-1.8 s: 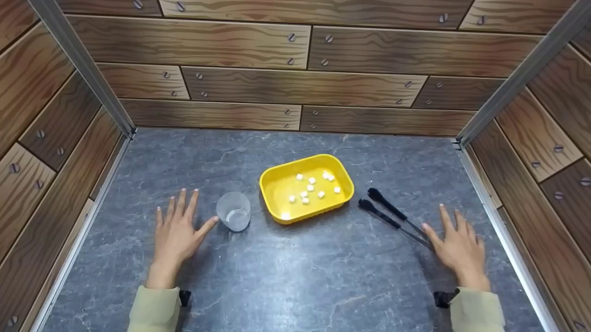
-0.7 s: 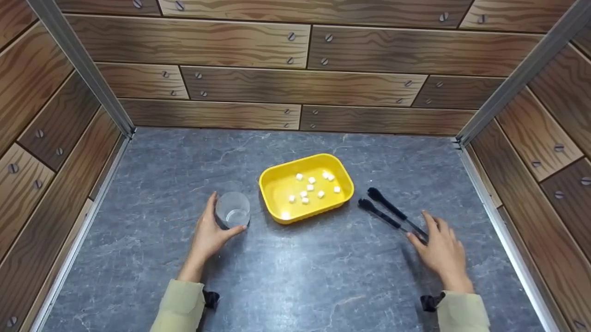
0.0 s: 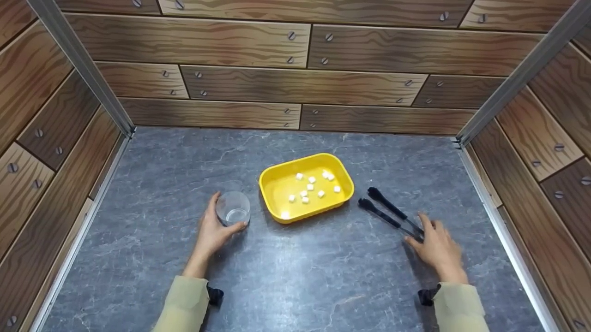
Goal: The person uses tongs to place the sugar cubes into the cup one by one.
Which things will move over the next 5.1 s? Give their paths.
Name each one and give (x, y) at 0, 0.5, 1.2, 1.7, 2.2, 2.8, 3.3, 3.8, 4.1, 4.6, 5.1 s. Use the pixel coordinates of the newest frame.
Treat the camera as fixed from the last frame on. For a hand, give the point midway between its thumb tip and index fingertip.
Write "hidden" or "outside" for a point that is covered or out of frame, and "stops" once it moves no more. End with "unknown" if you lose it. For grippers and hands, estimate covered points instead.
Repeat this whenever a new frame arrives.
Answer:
black kitchen tongs: (395, 216) (390, 218) (390, 219) (393, 219) (394, 220) (393, 219) (394, 218) (397, 198) (381, 192) (360, 189) (357, 176)
right hand: (416, 227) (412, 233) (411, 243) (415, 244) (416, 244) (416, 239) (418, 235) (420, 221) (409, 215) (391, 207) (384, 197)

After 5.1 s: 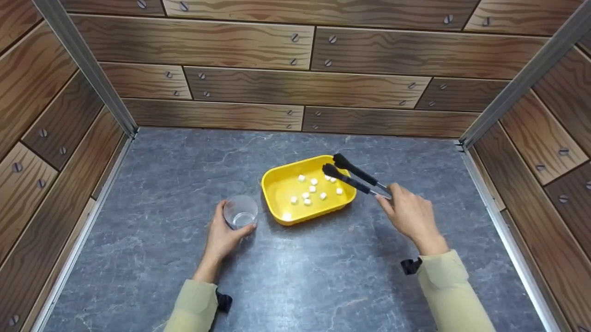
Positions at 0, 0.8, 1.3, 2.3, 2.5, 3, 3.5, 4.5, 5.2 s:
black kitchen tongs: (359, 179) (332, 192) (326, 197) (320, 200) (320, 200) (319, 200) (320, 197) (292, 205) (279, 206)
right hand: (387, 200) (361, 205) (353, 206) (346, 208) (346, 208) (346, 210) (350, 212) (326, 221) (312, 219)

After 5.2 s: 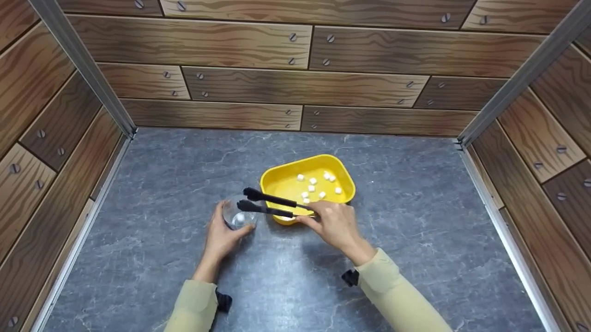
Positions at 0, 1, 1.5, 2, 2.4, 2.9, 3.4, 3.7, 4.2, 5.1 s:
black kitchen tongs: (278, 206) (332, 187) (342, 188) (347, 189) stops
right hand: (311, 218) (360, 204) (370, 202) stops

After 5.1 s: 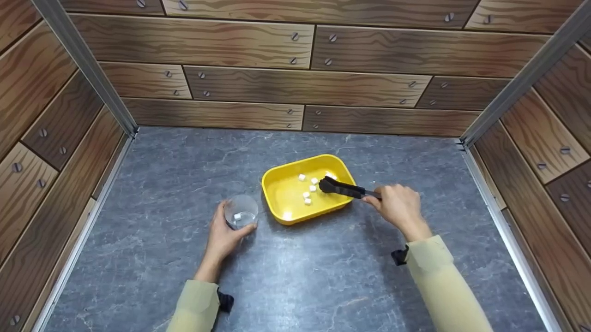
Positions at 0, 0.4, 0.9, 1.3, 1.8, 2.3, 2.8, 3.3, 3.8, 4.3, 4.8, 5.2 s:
black kitchen tongs: (349, 190) (347, 192) (337, 190) (323, 189) (295, 195) (278, 204) (304, 192) (328, 188) (335, 194) (333, 196) stops
right hand: (375, 203) (373, 205) (366, 204) (352, 203) (329, 210) (312, 219) (334, 209) (356, 201) stops

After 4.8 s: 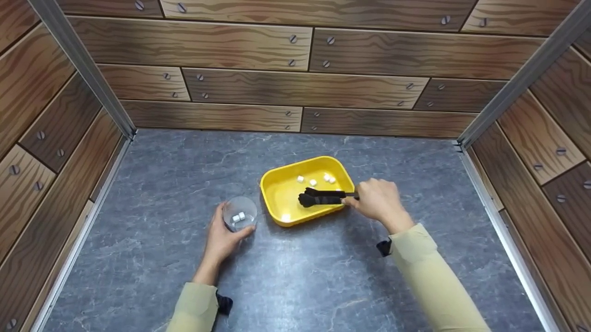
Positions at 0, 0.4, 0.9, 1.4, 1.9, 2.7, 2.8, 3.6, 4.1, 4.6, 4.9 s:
black kitchen tongs: (329, 197) (329, 198) (329, 200) (330, 200) (331, 198) (334, 196) (332, 196) (325, 196) (325, 193) (307, 198) (294, 203)
right hand: (359, 206) (358, 206) (358, 208) (358, 208) (357, 208) (359, 208) (357, 209) (352, 209) (352, 208) (339, 216) (328, 220)

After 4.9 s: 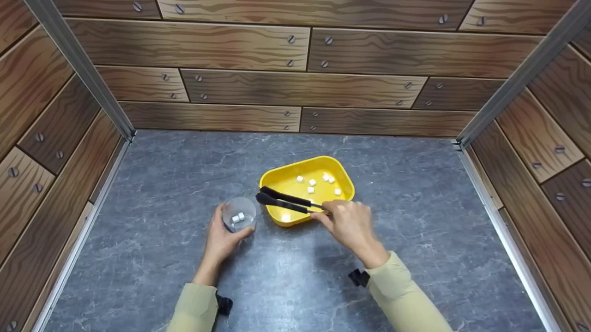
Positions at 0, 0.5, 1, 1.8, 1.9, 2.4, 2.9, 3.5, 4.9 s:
black kitchen tongs: (293, 203) (277, 207) (298, 197) (330, 189) (333, 190) (335, 197) stops
right hand: (327, 220) (312, 223) (329, 213) (357, 202) (358, 202) (361, 207) stops

